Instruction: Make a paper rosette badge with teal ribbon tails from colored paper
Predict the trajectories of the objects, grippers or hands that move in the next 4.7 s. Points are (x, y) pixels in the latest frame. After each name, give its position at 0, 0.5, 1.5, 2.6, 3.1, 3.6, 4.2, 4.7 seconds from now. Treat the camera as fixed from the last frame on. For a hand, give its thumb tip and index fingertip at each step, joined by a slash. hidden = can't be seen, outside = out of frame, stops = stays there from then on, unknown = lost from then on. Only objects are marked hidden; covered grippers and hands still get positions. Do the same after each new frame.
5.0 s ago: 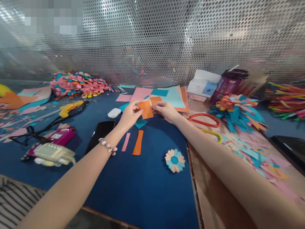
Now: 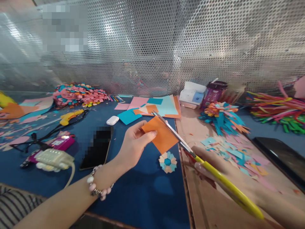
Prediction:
scissors with red and yellow handles: (200, 162) (199, 161) (198, 163) (197, 164) (199, 156) (197, 140) (193, 135) (192, 136)
orange paper square: (162, 135) (159, 135) (156, 135) (155, 136) (150, 129) (132, 121) (128, 126) (128, 126)
left hand: (156, 131)/(156, 127) (156, 131)/(157, 127) (157, 133)/(155, 134) (158, 132)/(159, 125) (152, 125)/(152, 121) (133, 120)/(134, 121) (129, 121)/(124, 116) (145, 140)/(146, 132)
right hand: (191, 163)/(187, 164) (191, 165)/(189, 166) (188, 165)/(193, 171) (188, 164)/(199, 176) (187, 160)/(195, 167) (195, 146)/(200, 141) (196, 141)/(196, 134) unknown

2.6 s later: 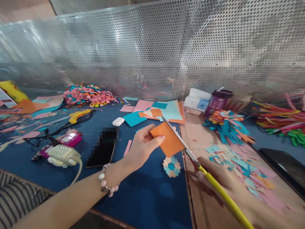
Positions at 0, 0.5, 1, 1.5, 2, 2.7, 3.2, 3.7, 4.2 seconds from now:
scissors with red and yellow handles: (203, 170) (204, 162) (202, 147) (197, 142) stops
orange paper square: (168, 139) (163, 133) (139, 123) (136, 128) stops
left hand: (165, 136)/(166, 129) (159, 128)/(159, 125) (139, 122)/(139, 123) (134, 123)/(130, 118) (149, 143)/(150, 135) (153, 141)/(150, 142) (149, 144)/(156, 143) (142, 138)/(150, 143) (141, 136)/(156, 133)
right hand: (193, 169)/(204, 182) (192, 166)/(200, 174) (200, 152)/(204, 148) (200, 147)/(201, 141) unknown

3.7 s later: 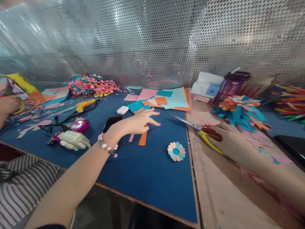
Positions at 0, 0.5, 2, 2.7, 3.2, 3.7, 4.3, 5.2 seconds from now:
scissors with red and yellow handles: (202, 130) (203, 131) (212, 124) (185, 131) (186, 133) (186, 133) (186, 132) (187, 126)
left hand: (147, 125)/(155, 130) (146, 123)/(161, 120) (154, 126)/(165, 123) (146, 114)/(148, 110) (148, 115)/(148, 110) unknown
right hand: (206, 135)/(207, 130) (205, 135)/(206, 130) (213, 128)/(216, 121) (188, 134)/(193, 135) (179, 118)/(166, 117) (206, 124)/(201, 126) (188, 138)/(189, 128) (190, 133)/(190, 126)

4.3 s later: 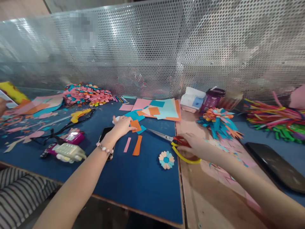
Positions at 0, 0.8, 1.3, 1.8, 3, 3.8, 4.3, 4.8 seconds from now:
scissors with red and yellow handles: (175, 141) (175, 137) (176, 127) (181, 128) (181, 128) (177, 129) (173, 120) (163, 119)
light blue paper square: hidden hidden hidden hidden (156, 130) (154, 130) (158, 130) (163, 140)
left hand: (136, 128)/(132, 123) (135, 127)/(138, 121) (132, 119)/(134, 118) (138, 122)/(141, 120) (153, 126)/(152, 130) (153, 126)/(150, 128) (155, 127)/(153, 127) (162, 136)/(159, 137)
right hand: (177, 146)/(178, 137) (179, 142)/(179, 135) (180, 128)/(182, 125) (163, 120)/(160, 119) (163, 125)/(162, 124) (181, 132)/(177, 128) (178, 130)/(179, 122) (165, 132)/(167, 125)

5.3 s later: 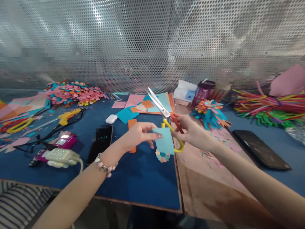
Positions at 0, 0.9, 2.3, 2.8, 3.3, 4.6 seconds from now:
scissors with red and yellow handles: (168, 119) (191, 132) (192, 132) (192, 134) (191, 133) (191, 129)
light blue paper square: (164, 141) (150, 114) (155, 128) stops
left hand: (161, 135)/(159, 134) (149, 112)/(148, 111) (134, 120)/(137, 120) (140, 120)/(140, 110) (136, 130)/(131, 114) (135, 122)/(131, 110)
right hand: (171, 133)/(170, 122) (198, 140)/(187, 136) (196, 140)/(193, 145) (195, 143)/(191, 146) (196, 141)/(193, 146) (194, 136)/(192, 145)

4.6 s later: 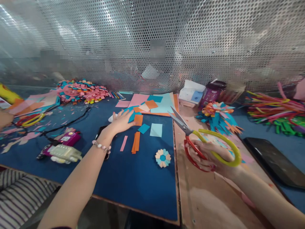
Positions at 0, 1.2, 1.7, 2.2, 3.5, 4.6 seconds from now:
scissors with red and yellow handles: (194, 135) (193, 137) (197, 139) (201, 150) (204, 151) (205, 151)
teal paper sheet: (129, 114) (126, 105) (146, 110) (155, 109) (165, 117) (167, 118)
left hand: (137, 122)/(134, 111) (120, 104)/(118, 100) (142, 110)/(142, 106) (148, 113)/(148, 106) (158, 123)/(156, 120) (159, 125)/(157, 124)
right hand: (198, 143)/(195, 152) (196, 148)/(190, 146) (205, 153)/(196, 153) (194, 160)/(197, 159) (199, 152)/(201, 158) (200, 152)/(200, 157)

